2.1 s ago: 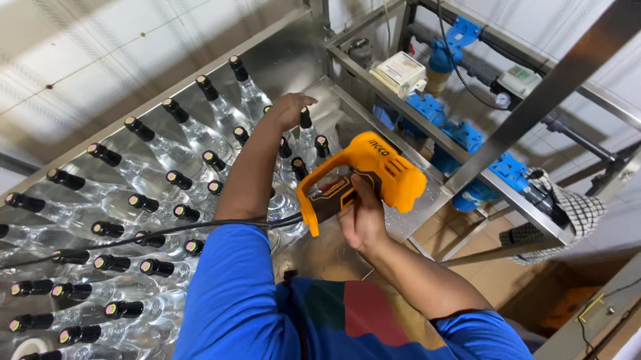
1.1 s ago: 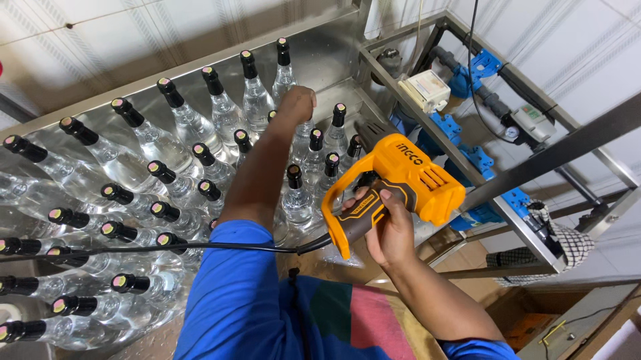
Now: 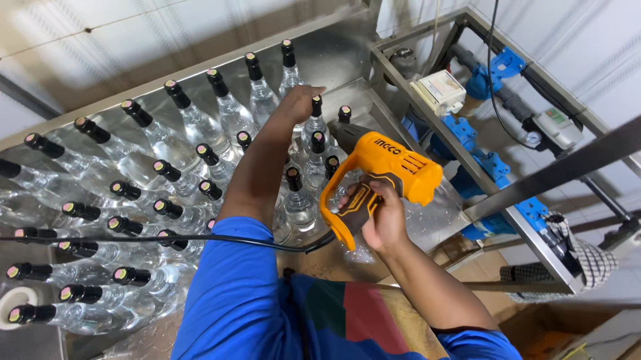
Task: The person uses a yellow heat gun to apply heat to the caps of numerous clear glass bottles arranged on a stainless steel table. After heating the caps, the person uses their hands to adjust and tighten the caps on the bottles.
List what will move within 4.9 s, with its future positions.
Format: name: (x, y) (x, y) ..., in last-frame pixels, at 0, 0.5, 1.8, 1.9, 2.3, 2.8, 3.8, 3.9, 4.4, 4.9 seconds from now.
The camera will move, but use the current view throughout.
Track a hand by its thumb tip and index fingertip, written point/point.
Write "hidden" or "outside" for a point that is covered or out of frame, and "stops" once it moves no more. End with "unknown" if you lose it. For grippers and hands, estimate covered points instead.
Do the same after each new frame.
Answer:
yellow heat gun: (383, 170) (418, 174) (428, 183) (429, 189) (420, 248) (442, 271) (404, 245) (414, 243) (401, 248) (364, 251)
left hand: (318, 93)/(338, 84) (326, 104)/(310, 103) (338, 134)/(327, 126) (337, 128)/(327, 126) (330, 114)/(330, 111) (362, 162)/(346, 161) (338, 133)/(349, 140) (345, 148)/(340, 154) (329, 158)/(335, 137) (292, 152)/(284, 160)
right hand: (370, 185)/(358, 180) (398, 205)/(387, 187) (413, 206)/(399, 194) (410, 219)/(397, 203) (403, 273)/(391, 270) (419, 297)/(408, 277) (392, 271)/(380, 256) (397, 274)/(385, 257) (384, 274)/(373, 263) (353, 283)/(343, 274)

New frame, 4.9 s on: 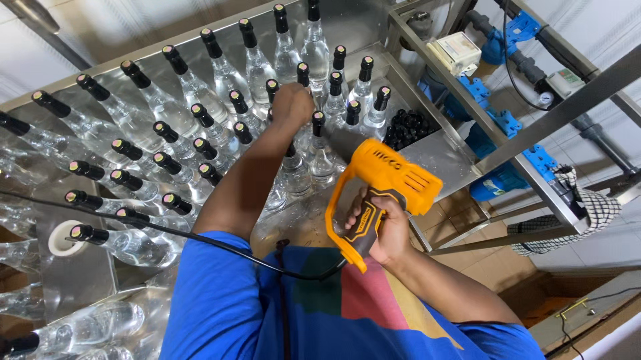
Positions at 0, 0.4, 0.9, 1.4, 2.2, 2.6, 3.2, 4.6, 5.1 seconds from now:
yellow heat gun: (384, 177) (412, 183) (403, 175) (385, 173) (370, 122) (415, 123) (372, 117) (413, 88) (374, 113)
left hand: (316, 94)/(307, 104) (338, 111)/(331, 113) (322, 95)/(327, 84) (299, 68)/(286, 60) (289, 80)/(288, 83) (319, 83)/(308, 87) (291, 47)/(297, 32) (316, 62)/(329, 68) (314, 51)/(303, 62)
right hand: (373, 204)/(363, 199) (398, 196)/(388, 202) (393, 199)/(382, 199) (375, 196)/(367, 200) (361, 130)/(360, 138) (406, 143)/(395, 147) (364, 130)/(359, 139) (398, 107)/(386, 114) (362, 134)/(357, 141)

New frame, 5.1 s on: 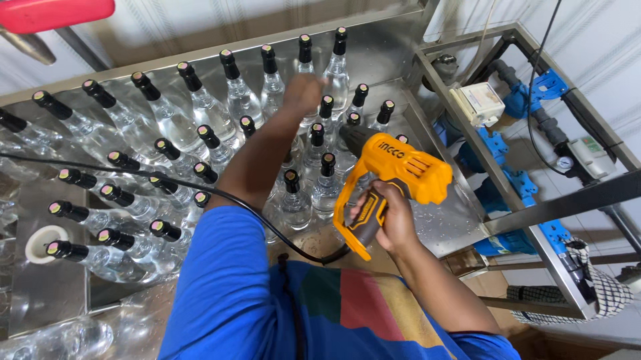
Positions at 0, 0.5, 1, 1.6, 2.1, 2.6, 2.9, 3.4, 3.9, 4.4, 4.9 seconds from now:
yellow heat gun: (391, 168) (430, 159) (451, 177) (418, 189) (377, 173) (389, 146) (416, 168) (363, 180) (376, 204) (382, 188) (438, 217)
left hand: (337, 91)/(323, 99) (344, 106)/(340, 92) (343, 103)/(343, 83) (280, 92)/(274, 108) (301, 109)/(313, 111) (316, 117)/(296, 111) (306, 120)/(306, 130) (288, 136)/(268, 133) (290, 146)/(306, 124) (274, 138)/(265, 136) (300, 146)/(297, 154)
right hand: (375, 187)/(369, 193) (411, 181)/(399, 180) (431, 202)/(421, 196) (393, 222)/(381, 214) (362, 199)/(354, 202) (372, 171)/(361, 177) (394, 204)/(386, 197) (346, 203)/(337, 213) (356, 230)/(351, 243) (365, 215)/(357, 223) (417, 244)/(401, 242)

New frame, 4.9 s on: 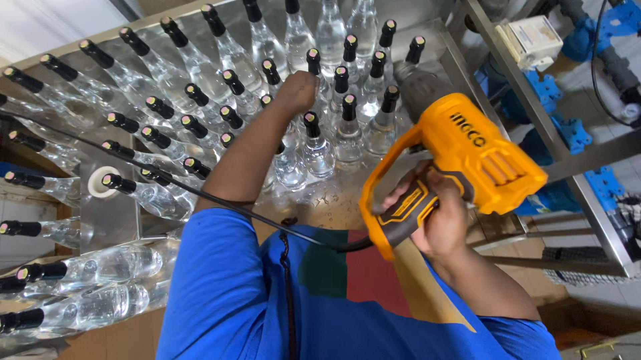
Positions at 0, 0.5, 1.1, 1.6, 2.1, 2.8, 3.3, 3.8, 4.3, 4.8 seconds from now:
yellow heat gun: (458, 150) (391, 191) (390, 189) (391, 179) (372, 174) (368, 159) (376, 104) (350, 118) (389, 59) (342, 76)
left hand: (322, 88)/(319, 97) (335, 120)/(315, 118) (268, 92)/(295, 51) (270, 121)/(278, 126) (226, 122)/(242, 113) (243, 113)/(251, 130) (289, 96)/(262, 104) (233, 95)/(244, 47) (280, 55)/(273, 59) (236, 58)/(253, 24)
right hand: (433, 179)/(417, 177) (376, 205)/(365, 219) (371, 210)/(363, 219) (375, 201)/(370, 206) (369, 211)/(359, 213) (361, 185)/(354, 193) (366, 144)/(358, 146) (348, 147)/(344, 160) (382, 89)/(369, 98) (337, 104)/(337, 117)

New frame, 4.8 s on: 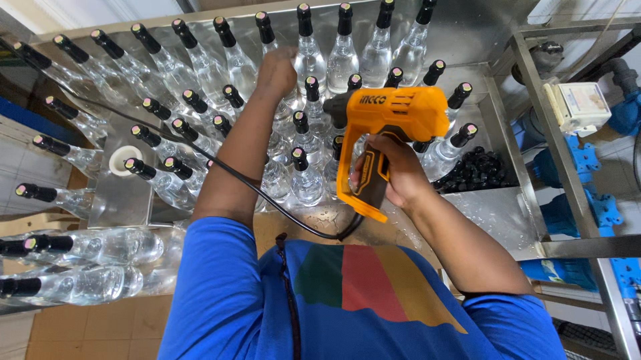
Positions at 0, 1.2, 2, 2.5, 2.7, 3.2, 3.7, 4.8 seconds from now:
yellow heat gun: (381, 118) (418, 132) (365, 88) (419, 127) (405, 131) (335, 141) (360, 177) (374, 163)
left hand: (279, 76)/(303, 46) (285, 83)/(271, 85) (253, 78)/(257, 63) (287, 104)/(255, 75) (273, 125)/(262, 121) (233, 116)/(229, 81) (270, 164)/(263, 151) (229, 169)/(262, 135)
right hand: (370, 143)/(367, 155) (402, 166)/(388, 162) (355, 112)/(348, 122) (401, 166)/(391, 161) (390, 166)/(377, 166) (330, 169)/(327, 179) (357, 214)/(348, 217) (370, 204)/(359, 206)

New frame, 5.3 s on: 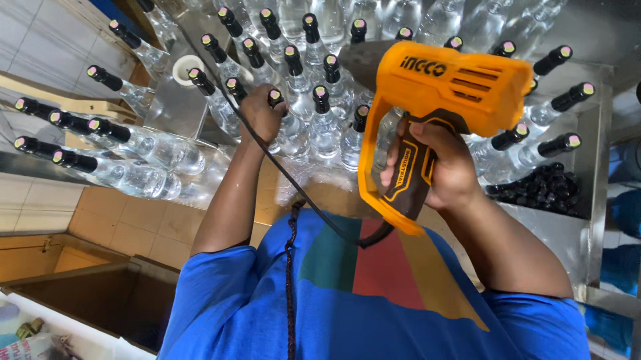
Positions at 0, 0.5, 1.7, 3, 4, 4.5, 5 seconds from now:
yellow heat gun: (433, 92) (406, 87) (465, 65) (471, 30) outside (565, 92) (624, 200)
left hand: (294, 104)/(281, 91) (239, 91)/(250, 65) (320, 52)/(295, 71) (331, 10)/(305, 17) (334, 32)/(334, 30) outside outside
right hand: (415, 135)/(400, 140) (399, 127)/(384, 137) (455, 100)/(434, 109) (454, 68)/(433, 74) (426, 32)/(405, 39) (525, 146)/(508, 127) (556, 236)/(551, 210)

